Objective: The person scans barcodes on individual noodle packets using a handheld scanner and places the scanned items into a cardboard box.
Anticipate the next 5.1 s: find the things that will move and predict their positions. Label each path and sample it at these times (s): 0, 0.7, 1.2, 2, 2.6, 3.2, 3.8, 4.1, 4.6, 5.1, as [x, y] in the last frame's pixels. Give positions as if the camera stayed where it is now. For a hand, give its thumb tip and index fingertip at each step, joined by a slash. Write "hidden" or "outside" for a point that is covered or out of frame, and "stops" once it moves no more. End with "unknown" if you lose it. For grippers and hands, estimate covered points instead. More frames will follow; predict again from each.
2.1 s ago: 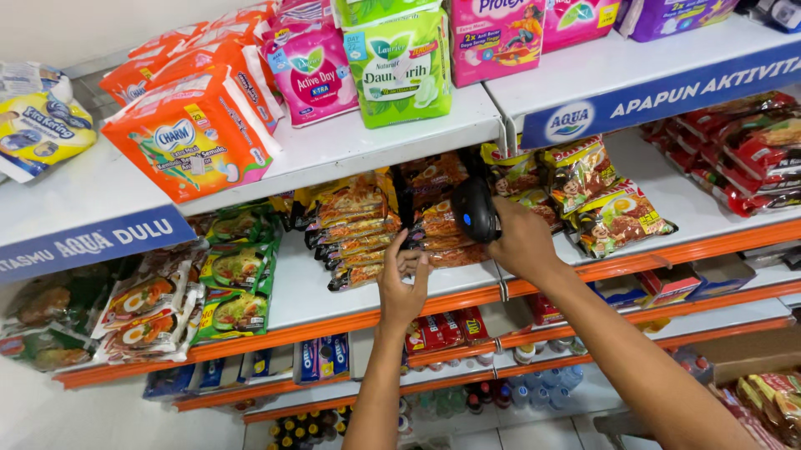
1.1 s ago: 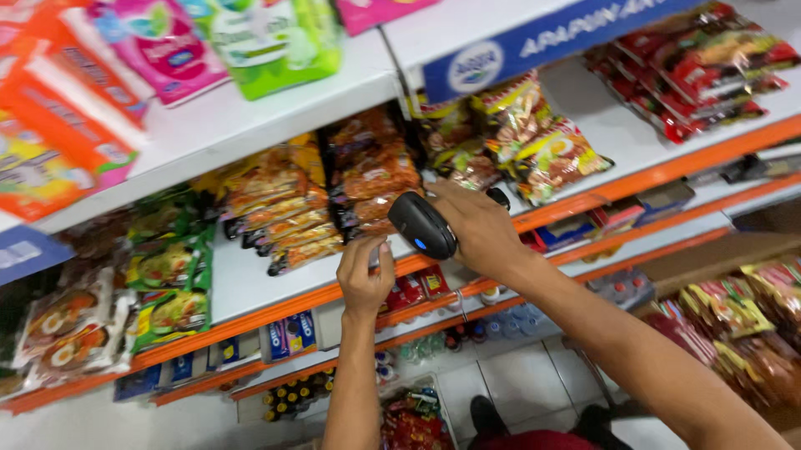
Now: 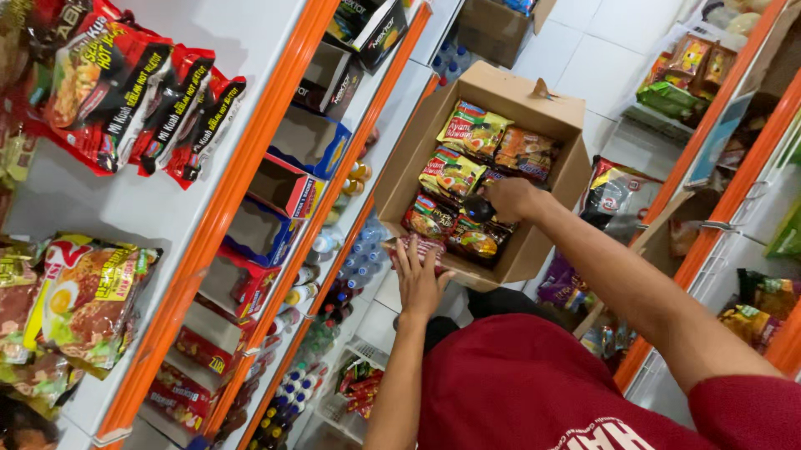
black handheld barcode scanner: [479, 207] [470, 199] [497, 184] [483, 188] [465, 206] [474, 196] [442, 249] [441, 246] [434, 202] [378, 245]
black and orange Sedaap noodle packet: [477, 236] [473, 230] [443, 224] [411, 227] [408, 227] [366, 238] [352, 242] [352, 242] [376, 264] [354, 317]
left hand: [453, 274]/[436, 249] [456, 266]/[438, 240] [417, 240]/[406, 218] [408, 251]/[390, 236] [416, 243]/[423, 232] [385, 250]/[387, 239] [377, 248]/[372, 237] [377, 249]/[371, 237] [396, 261]/[365, 258] [358, 328]/[332, 331]
right hand: [503, 213]/[499, 205] [490, 203]/[483, 193] [482, 215]/[476, 194] [468, 216]/[469, 202] [449, 240]/[448, 212] [457, 222]/[458, 205] [441, 280]/[436, 259] [439, 277]/[433, 256] [435, 228]/[426, 211] [386, 295]/[362, 248]

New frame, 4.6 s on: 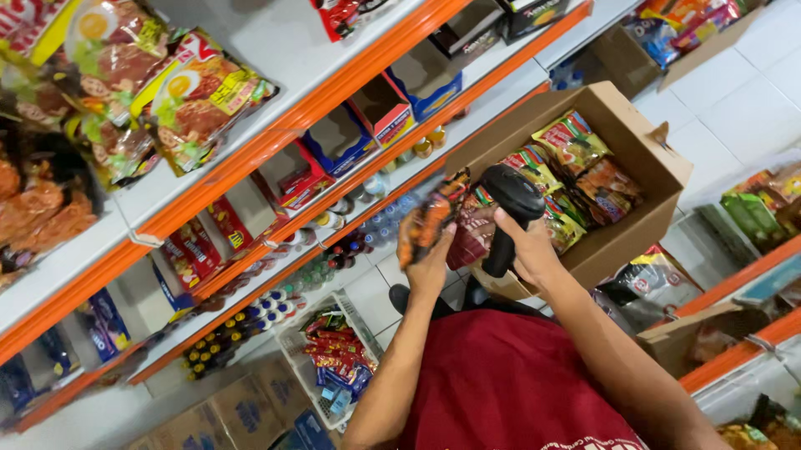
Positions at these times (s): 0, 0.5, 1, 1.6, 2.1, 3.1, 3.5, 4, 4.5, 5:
black handheld barcode scanner: [512, 196] [446, 203] [284, 197] [171, 234] [238, 205] [179, 156] [119, 157] outside outside outside
black and orange Sedaap noodle packet: [433, 219] [387, 254] [237, 281] [101, 284] [183, 225] [148, 200] [79, 198] outside outside outside
left hand: [451, 226]/[426, 208] [382, 265]/[365, 252] [193, 332]/[179, 309] [86, 339]/[64, 319] outside outside outside [3, 271]/outside outside outside
right hand: [501, 219]/[498, 201] [425, 251]/[427, 198] [287, 253]/[277, 210] [168, 288]/[154, 244] [218, 247]/[218, 207] [165, 200]/[170, 163] [104, 204]/[104, 153] outside outside outside

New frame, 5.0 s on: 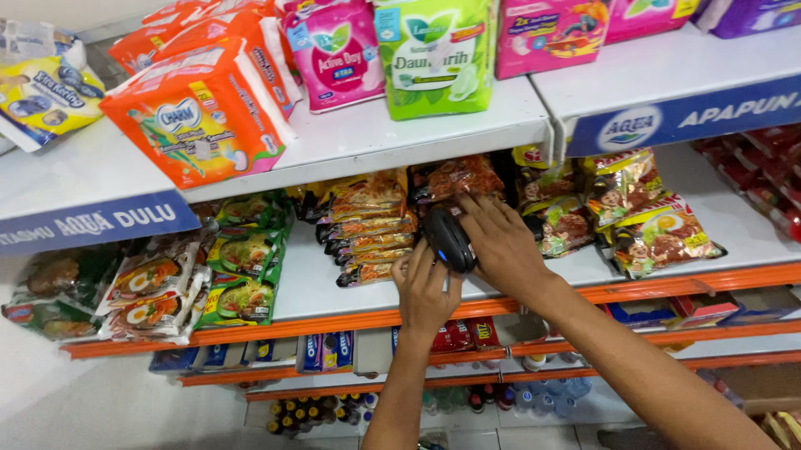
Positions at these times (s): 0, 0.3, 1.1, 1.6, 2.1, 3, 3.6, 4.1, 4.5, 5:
black handheld barcode scanner: [448, 239] [541, 319] outside outside outside outside outside outside outside outside
left hand: [457, 265]/[451, 253] [475, 279]/[476, 276] outside/[759, 442] outside/[756, 439] outside/[759, 443] outside/[797, 440] [796, 427]/[797, 431] [777, 422]/[756, 407] [793, 440]/[794, 435] [789, 427]/[774, 410]
right hand: [462, 254]/[461, 217] [548, 333]/[552, 302] outside outside outside outside outside outside outside outside

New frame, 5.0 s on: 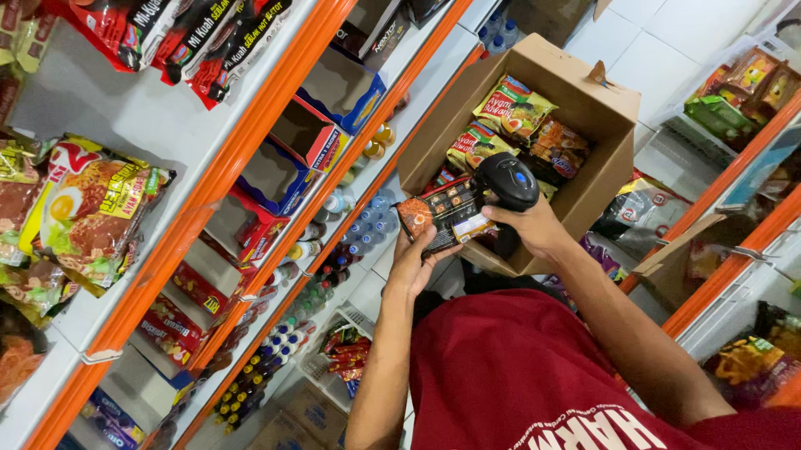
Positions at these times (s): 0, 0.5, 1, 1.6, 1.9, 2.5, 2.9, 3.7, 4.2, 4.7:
black handheld barcode scanner: [507, 183] [498, 215] [494, 182] [484, 191] [518, 174] [495, 180] [499, 180] [498, 184] [507, 179] [506, 177]
black and orange Sedaap noodle packet: [444, 215] [411, 201] [422, 202] [424, 201] [414, 199] [417, 200] [418, 200] [420, 200] [416, 199] [418, 193]
left hand: [427, 224]/[427, 205] [406, 219]/[394, 199] [415, 222]/[397, 196] [412, 220]/[425, 205] [415, 215]/[413, 204] [424, 215]/[413, 203] [423, 216]/[417, 205] [424, 217]/[423, 203] [417, 213]/[419, 201] [411, 206]/[420, 196]
right hand: [487, 213]/[493, 192] [486, 244]/[497, 239] [470, 217]/[479, 206] [461, 226]/[467, 209] [486, 202]/[497, 188] [462, 213]/[474, 193] [468, 208]/[481, 188] [460, 208]/[474, 189] [468, 204]/[483, 187] [468, 204]/[482, 189]

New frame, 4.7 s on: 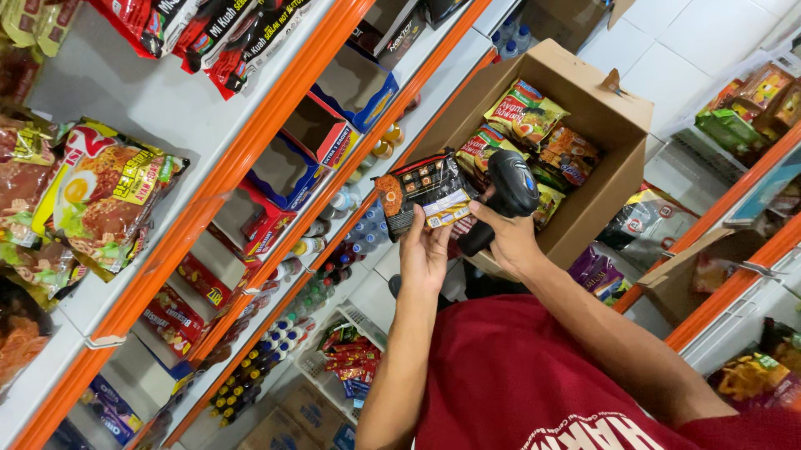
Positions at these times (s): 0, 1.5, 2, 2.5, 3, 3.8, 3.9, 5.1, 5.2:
black handheld barcode scanner: [512, 184] [474, 190] [342, 246] [167, 300] [39, 342] outside outside outside outside
black and orange Sedaap noodle packet: [424, 195] [385, 204] [319, 301] [179, 368] [3, 367] outside outside outside outside
left hand: [416, 208]/[425, 199] [391, 218]/[371, 211] [319, 316]/[290, 323] [156, 436]/[119, 417] outside outside outside [15, 408]/[4, 416] [13, 408]/[3, 416]
right hand: [473, 209]/[488, 194] [463, 216]/[465, 195] [336, 296]/[325, 239] [177, 343]/[160, 302] [40, 390]/[60, 366] outside outside outside outside

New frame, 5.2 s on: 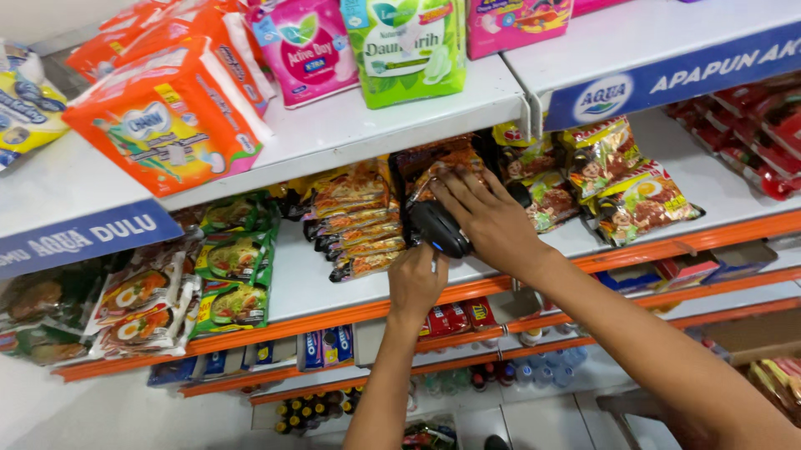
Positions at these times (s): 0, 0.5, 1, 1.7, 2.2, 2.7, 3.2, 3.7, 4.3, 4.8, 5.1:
black handheld barcode scanner: [438, 229] [608, 334] outside outside outside outside outside outside outside outside outside
left hand: [445, 249]/[436, 249] [536, 301]/[543, 294] [760, 440]/[779, 411] [778, 419]/[739, 404] outside outside/[785, 409] outside outside [775, 394]/[799, 405] outside/[793, 382] [780, 412]/[758, 374]
right hand: [460, 220]/[436, 181] [611, 343]/[623, 310] outside outside outside outside outside outside outside outside outside

